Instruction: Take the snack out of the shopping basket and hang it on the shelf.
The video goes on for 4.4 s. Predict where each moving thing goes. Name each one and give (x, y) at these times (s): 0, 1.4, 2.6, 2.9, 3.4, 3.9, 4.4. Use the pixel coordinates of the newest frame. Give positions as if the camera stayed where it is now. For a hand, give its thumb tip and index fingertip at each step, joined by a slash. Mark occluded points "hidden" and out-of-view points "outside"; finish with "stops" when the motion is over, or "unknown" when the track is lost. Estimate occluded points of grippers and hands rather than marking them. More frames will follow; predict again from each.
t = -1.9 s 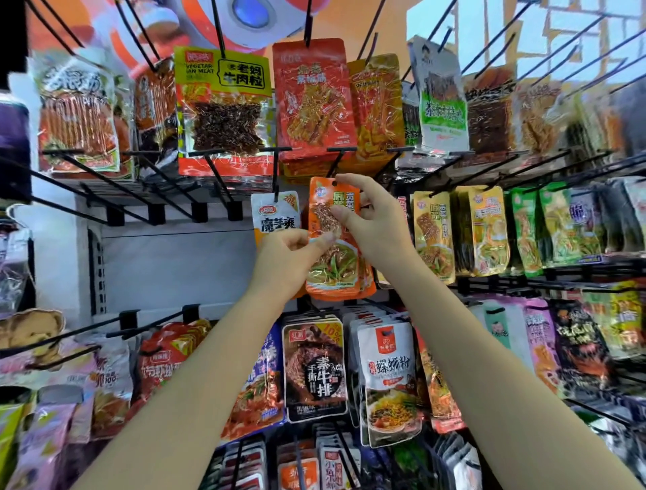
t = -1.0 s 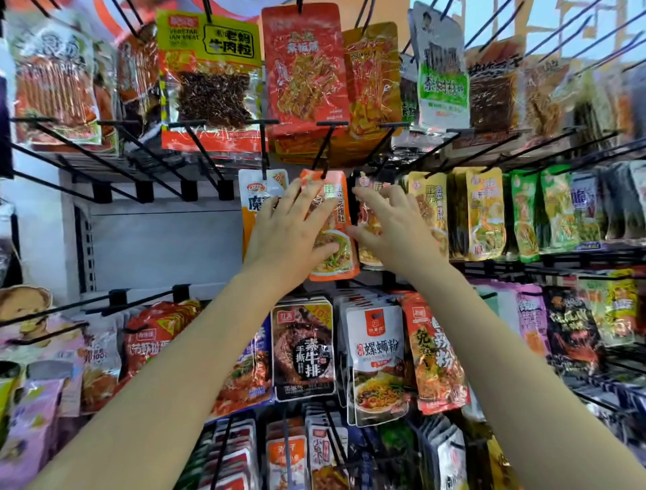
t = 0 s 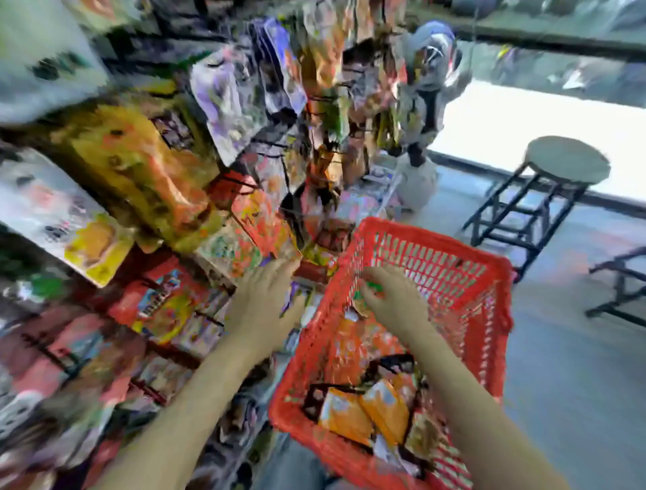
small bunch of orange snack packets: hidden (345, 334) (395, 289) (373, 336) (373, 326) (381, 321) (406, 322)
orange snack packet: hidden hidden (356, 349) (337, 332) (326, 340) (314, 352) (309, 338)
left hand: (303, 294)/(293, 267) (330, 341)/(315, 302) (382, 347)/(382, 332) (355, 321)/(350, 310) (345, 328)/(334, 317) (339, 348)/(336, 332) (328, 325)/(322, 319)
right hand: (360, 286)/(362, 280) (343, 352)/(354, 325) (374, 314)/(379, 309) (389, 312)/(389, 310) (367, 325)/(376, 310) (374, 328)/(372, 307) (397, 322)/(397, 318)

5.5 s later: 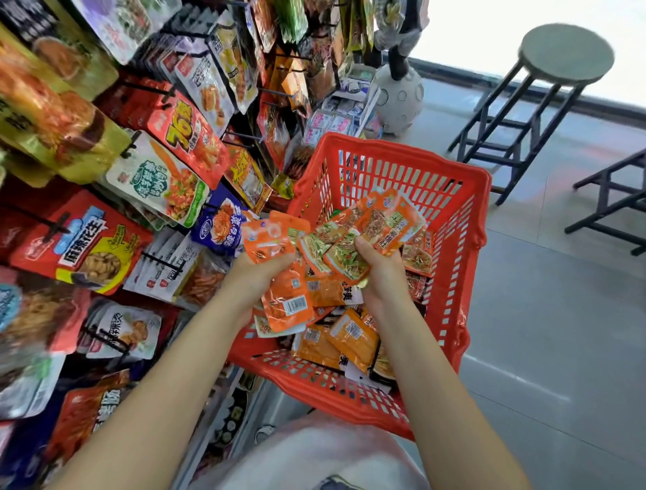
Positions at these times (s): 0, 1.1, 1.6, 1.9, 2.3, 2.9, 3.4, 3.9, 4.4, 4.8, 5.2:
small bunch of orange snack packets: (368, 234) outside hidden hidden hidden hidden hidden hidden hidden hidden hidden
left hand: (295, 254)/(290, 251) outside unknown
right hand: (346, 233)/(380, 241) outside unknown

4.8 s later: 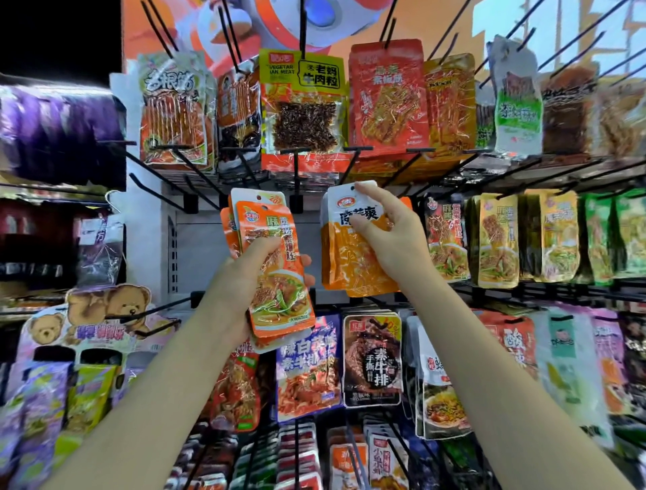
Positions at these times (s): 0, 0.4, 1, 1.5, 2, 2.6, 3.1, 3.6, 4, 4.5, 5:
orange and white konjac packet: (361, 238) (359, 237) (360, 232) (358, 235) (346, 239) (374, 238) stops
orange snack packet: (273, 268) (272, 268) (282, 267) (289, 271) (306, 273) (417, 247) (416, 240) (401, 234) (385, 228) stops
green and white konjac packet: (258, 195) (262, 195) (270, 194) (278, 197) (277, 229) (322, 246) (341, 243) (396, 242) (380, 254) (311, 232) (302, 235)
orange snack packet: hidden hidden hidden hidden hidden (322, 323) (336, 318) (308, 272) (285, 267) (235, 265) (228, 270)
orange snack packet: hidden hidden hidden hidden hidden hidden hidden (302, 202) (267, 202) (214, 201) (212, 206)
orange and white konjac packet: hidden hidden hidden hidden hidden hidden hidden hidden (284, 333) (240, 334) (228, 340)
left hand: (282, 238)/(298, 244) (285, 239)/(301, 244) (291, 239)/(308, 245) (299, 240)/(313, 243) (320, 252)/(321, 243) (335, 227)/(348, 240) (350, 239)/(363, 245) (324, 245)/(333, 251) (296, 239)/(302, 235) (245, 234)/(253, 232) (240, 240)/(249, 240)
right hand: (352, 214)/(354, 184) (357, 209)/(359, 180) (357, 202)/(359, 174) (354, 204)/(356, 173) (345, 207)/(349, 229) (413, 211)/(425, 193) (409, 204)/(412, 193) (390, 214)/(401, 202) (369, 220)/(371, 195) (299, 199)/(300, 175) (300, 206)/(301, 187)

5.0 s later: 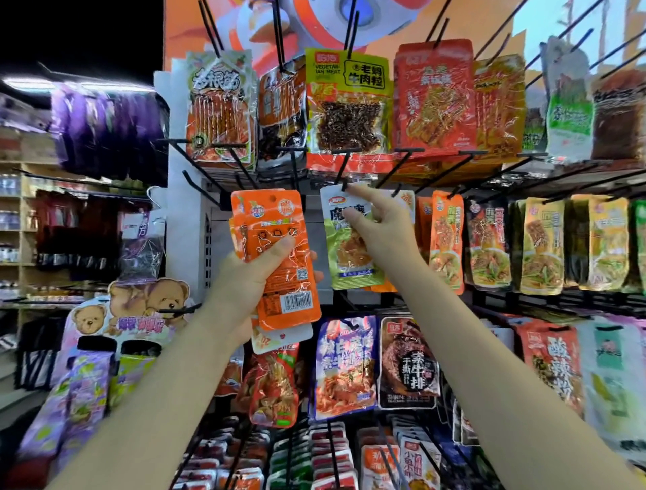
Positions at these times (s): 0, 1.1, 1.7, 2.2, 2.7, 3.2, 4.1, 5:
green and white konjac packet: (350, 236) hidden hidden (359, 221) stops
orange snack packet: (281, 269) (370, 254) (461, 243) (465, 243) (458, 244) (473, 278) hidden hidden
orange snack packet: (268, 205) (332, 227) (373, 247) (401, 243) (414, 243) (446, 248) (463, 246) (453, 271)
orange and white konjac packet: (281, 338) (346, 332) (375, 322) (389, 317) (400, 316) (404, 273) (400, 269) (393, 244)
left hand: (294, 240)/(300, 240) (375, 237)/(377, 234) (380, 235)/(386, 240) (419, 228)/(399, 233) (436, 228)/(406, 229) (440, 237)/(430, 241) (403, 246)/(400, 239) (395, 244)/(391, 241)
right hand: (347, 207)/(347, 187) (397, 204)/(401, 211) (463, 211)/(480, 187) (470, 215)/(471, 188) (457, 212)/(458, 191) (453, 215)/(451, 212) (460, 207)/(455, 191) (404, 209)/(411, 198)

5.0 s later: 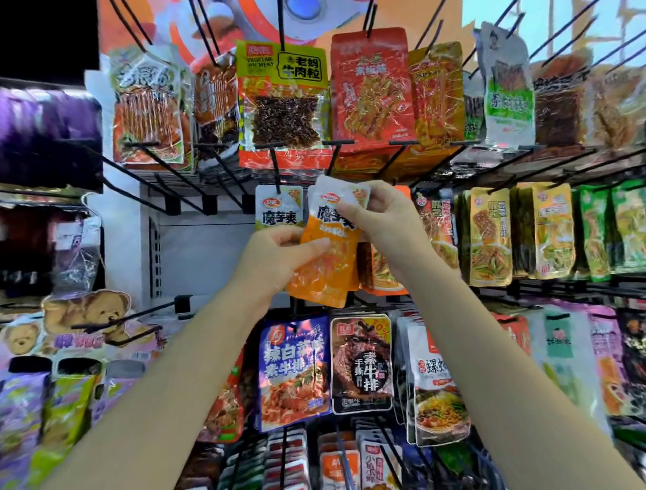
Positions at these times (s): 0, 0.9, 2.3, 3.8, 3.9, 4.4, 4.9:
orange and white konjac packet: (328, 241) (340, 231) (339, 232) (336, 241) (336, 241) hidden hidden
left hand: (329, 242)/(326, 239) (343, 227)/(336, 230) (342, 230)/(333, 237) (427, 331)/(424, 299) (509, 429)/(504, 394) outside outside
right hand: (338, 205)/(347, 193) (344, 185)/(340, 171) (331, 174)/(330, 184) (483, 339)/(477, 321) (573, 440)/(561, 421) outside outside

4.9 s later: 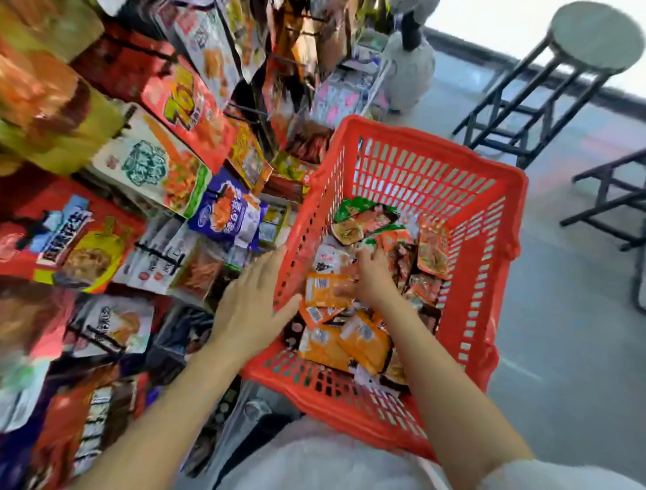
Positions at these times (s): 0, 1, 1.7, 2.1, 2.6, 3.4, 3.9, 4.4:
bunch of konjac packets: (331, 290) (341, 283) (325, 287) (346, 289) (332, 274) (323, 278) (353, 252) (347, 276)
left hand: (300, 290)/(278, 243) (294, 287)/(280, 242) (291, 287)/(280, 243) (291, 286)/(281, 243) (290, 285)/(282, 244) (292, 285)/(281, 242) (302, 283)/(286, 242) (356, 257)/(366, 257)
right hand: (333, 289)/(359, 254) (349, 261)/(365, 265) (328, 268)/(338, 250) (332, 266)/(336, 258) (344, 247)/(361, 238) (310, 275)/(331, 254) (345, 245)/(362, 218) (341, 241)/(348, 204)

